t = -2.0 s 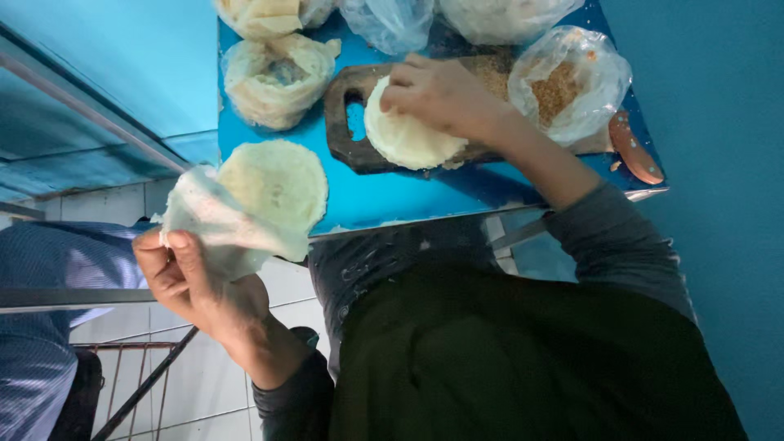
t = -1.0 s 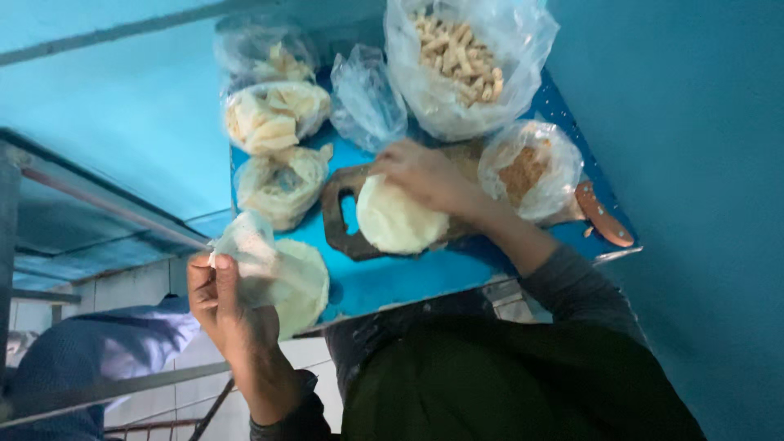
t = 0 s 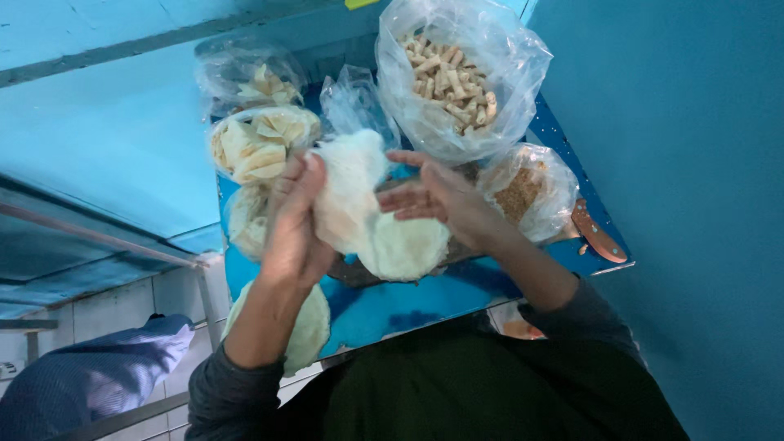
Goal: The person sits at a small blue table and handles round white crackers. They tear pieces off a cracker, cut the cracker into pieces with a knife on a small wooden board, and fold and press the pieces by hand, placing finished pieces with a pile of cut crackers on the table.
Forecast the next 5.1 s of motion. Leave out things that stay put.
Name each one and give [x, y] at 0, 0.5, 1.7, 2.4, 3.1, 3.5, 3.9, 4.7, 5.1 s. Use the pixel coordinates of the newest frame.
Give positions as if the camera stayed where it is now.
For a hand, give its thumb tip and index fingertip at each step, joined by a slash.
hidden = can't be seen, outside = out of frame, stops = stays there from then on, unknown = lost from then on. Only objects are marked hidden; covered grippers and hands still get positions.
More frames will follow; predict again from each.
wooden-handled knife: [590, 228] [590, 228] [590, 228] [590, 228] [571, 225] [587, 204] [445, 250] [410, 246] [407, 249]
thin round white wrapper: [349, 190] [413, 203] [403, 225] [421, 223] hidden hidden hidden hidden hidden
left hand: [312, 165]/[330, 157] [376, 176]/[374, 179] [374, 205]/[365, 190] [388, 198]/[382, 188] [377, 237]/[375, 224] [400, 271]/[406, 249] [398, 287]/[405, 249] [381, 257]/[395, 225] [385, 261]/[402, 224]
right hand: [424, 169]/[392, 163] [453, 211]/[450, 182] [419, 271]/[414, 260] [445, 273]/[434, 259] [581, 243]/[591, 211] [597, 219]/[609, 204] [487, 272]/[491, 241] [441, 252]/[441, 218] [441, 252]/[438, 218]

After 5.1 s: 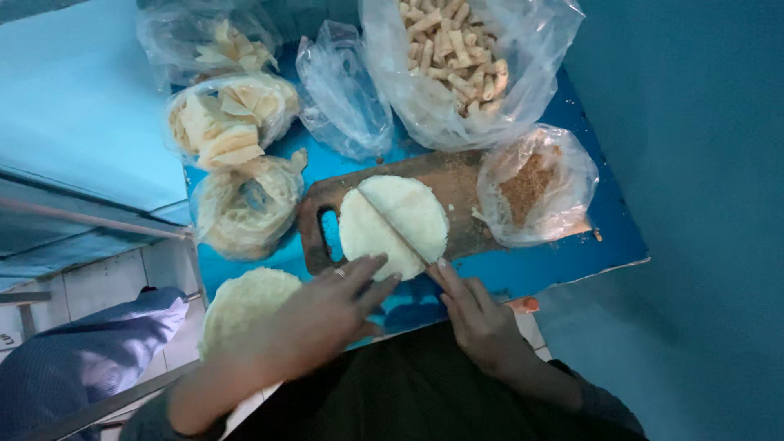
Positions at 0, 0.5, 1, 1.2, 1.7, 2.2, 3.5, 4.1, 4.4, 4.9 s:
wooden-handled knife: [408, 243] [424, 247] [431, 236] [430, 247] [418, 262] [418, 278] [440, 301] [443, 308] [466, 324] [455, 312]
left hand: [369, 326]/[392, 274] [372, 240]/[427, 186] [373, 241]/[430, 202] [377, 250]/[432, 212] [369, 268]/[427, 228] [366, 284]/[426, 244] [383, 303]/[444, 258] [386, 305]/[447, 260] [391, 302]/[450, 258] [379, 294]/[440, 246]
right hand: [445, 302]/[441, 261] [459, 303]/[459, 258] [465, 295]/[462, 250] [458, 303]/[462, 258] [452, 319]/[444, 274] [448, 332]/[444, 288] [466, 348]/[466, 311] [468, 355]/[465, 314] [500, 377]/[497, 339] [497, 370]/[491, 331]

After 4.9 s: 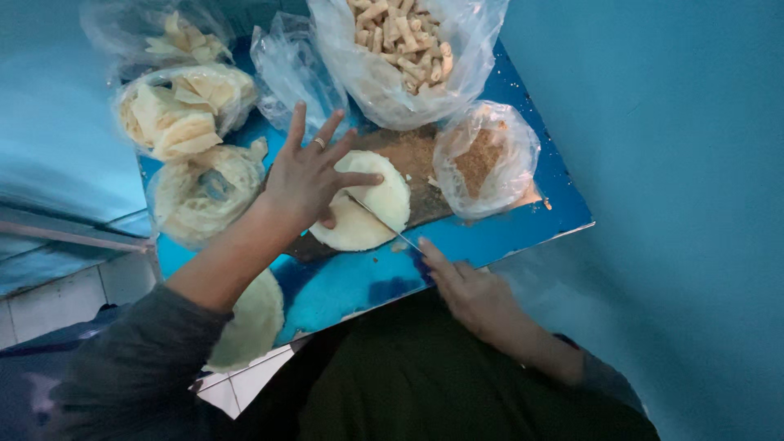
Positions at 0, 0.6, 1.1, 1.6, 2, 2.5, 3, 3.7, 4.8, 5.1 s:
wooden-handled knife: [392, 229] [419, 246] [401, 219] [382, 213] [376, 210] [372, 208] [381, 222] [379, 217] [415, 242] [555, 215]
stack of round white wrappers: [361, 201] [363, 206] [359, 197] [356, 192] [352, 189] [357, 194] [359, 208] [376, 215] [367, 215] [367, 212]
left hand: [325, 229]/[379, 179] [327, 232]/[381, 180] [322, 223]/[376, 174] [318, 216]/[370, 168] [316, 211]/[369, 165] [320, 218]/[373, 172] [319, 233]/[376, 182] [337, 241]/[398, 191] [327, 243]/[386, 190] [329, 237]/[388, 186]
right hand: [434, 280]/[423, 239] [479, 306]/[465, 262] [448, 267]/[437, 224] [414, 245]/[405, 204] [400, 239]/[392, 200] [397, 244]/[388, 207] [415, 268]/[405, 233] [416, 265]/[411, 228] [479, 302]/[465, 266] [593, 283]/[599, 247]

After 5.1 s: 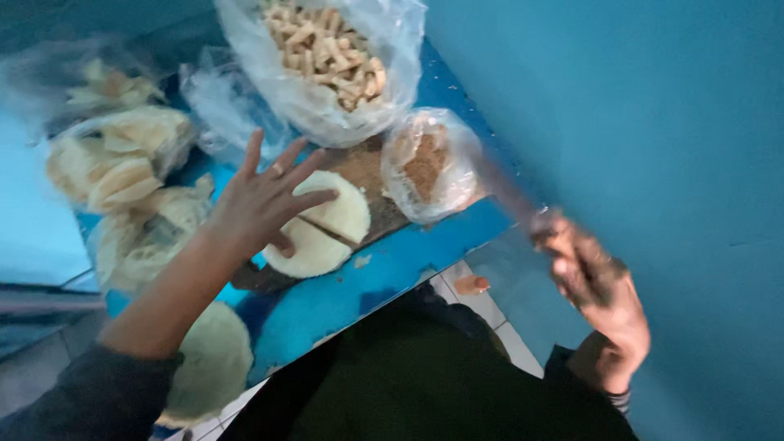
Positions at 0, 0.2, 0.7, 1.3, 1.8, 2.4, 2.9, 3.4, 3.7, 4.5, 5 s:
wooden-handled knife: [514, 198] [521, 176] [492, 164] [491, 182] [494, 186] [505, 200] stops
stack of round white wrappers: [318, 224] [328, 221] [323, 209] [313, 205] [311, 209] [293, 213] [285, 214] [288, 219] [294, 234] [285, 241] [271, 223]
left hand: [281, 255]/[334, 194] [291, 247]/[345, 185] [283, 244]/[338, 177] [307, 191]/[315, 175] [305, 191]/[320, 163] [270, 191]/[288, 166] [267, 184]/[263, 181] [256, 185]/[251, 180] [255, 240]/[236, 218] [261, 267]/[259, 249] [267, 282]/[271, 251]
right hand: [553, 259]/[552, 222] [538, 203]/[561, 180] [495, 177]/[496, 157] [484, 173]/[496, 147] [491, 171]/[503, 144] [344, 214]/[328, 193] [333, 212]/[323, 200] [334, 220]/[332, 209] [309, 223]/[309, 189] [295, 224]/[284, 181] [278, 196]/[262, 147]

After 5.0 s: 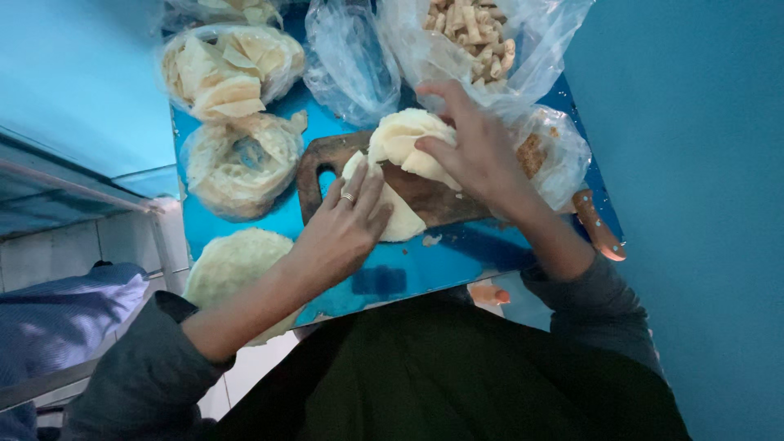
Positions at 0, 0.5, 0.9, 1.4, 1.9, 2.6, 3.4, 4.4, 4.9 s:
stack of round white wrappers: [397, 172] [404, 177] [400, 183] [398, 185] [400, 190] [406, 175] [401, 177] [424, 178] [420, 167]
left hand: [367, 232]/[380, 201] [363, 219]/[376, 197] [372, 171]/[372, 144] [363, 158]/[362, 137] [376, 148]/[368, 135] [405, 167]/[427, 133] [393, 146]/[420, 113] [414, 152]/[417, 140] [406, 127]/[406, 121]
right hand: [418, 146]/[425, 87] [422, 151]/[423, 101] [425, 152]/[424, 124] [428, 161]/[425, 142] [426, 157]/[417, 139] [431, 161]/[428, 119] [444, 167]/[441, 135] [587, 215]/[594, 208] [462, 206]/[466, 184]

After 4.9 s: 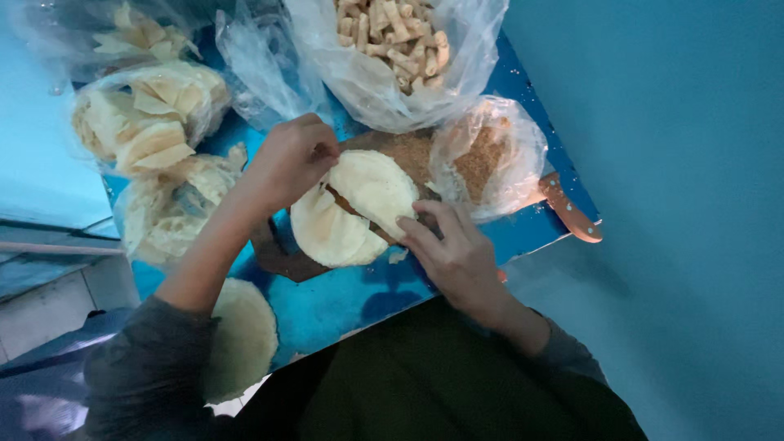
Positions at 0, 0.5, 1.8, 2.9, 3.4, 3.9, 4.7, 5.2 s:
wooden-handled knife: [564, 203] [564, 203] [607, 214] [367, 239] [402, 275] [625, 195] [575, 208] [580, 207]
stack of round white wrappers: [354, 207] [349, 205] [361, 229] [342, 226] [365, 258] [373, 247] [379, 228] [378, 219]
left hand: [335, 162]/[333, 156] [330, 161]/[329, 156] [309, 263]/[308, 239] [301, 263]/[298, 241] [315, 288]/[315, 268] [329, 277]/[331, 254] [355, 205]/[349, 186] [360, 190]/[348, 179]
right hand: [405, 244]/[403, 222] [412, 230]/[404, 213] [590, 296]/[620, 279] [406, 299]/[393, 263] [460, 349]/[445, 309] [638, 271]/[668, 246] [577, 223]/[597, 187] [583, 203]/[614, 197]

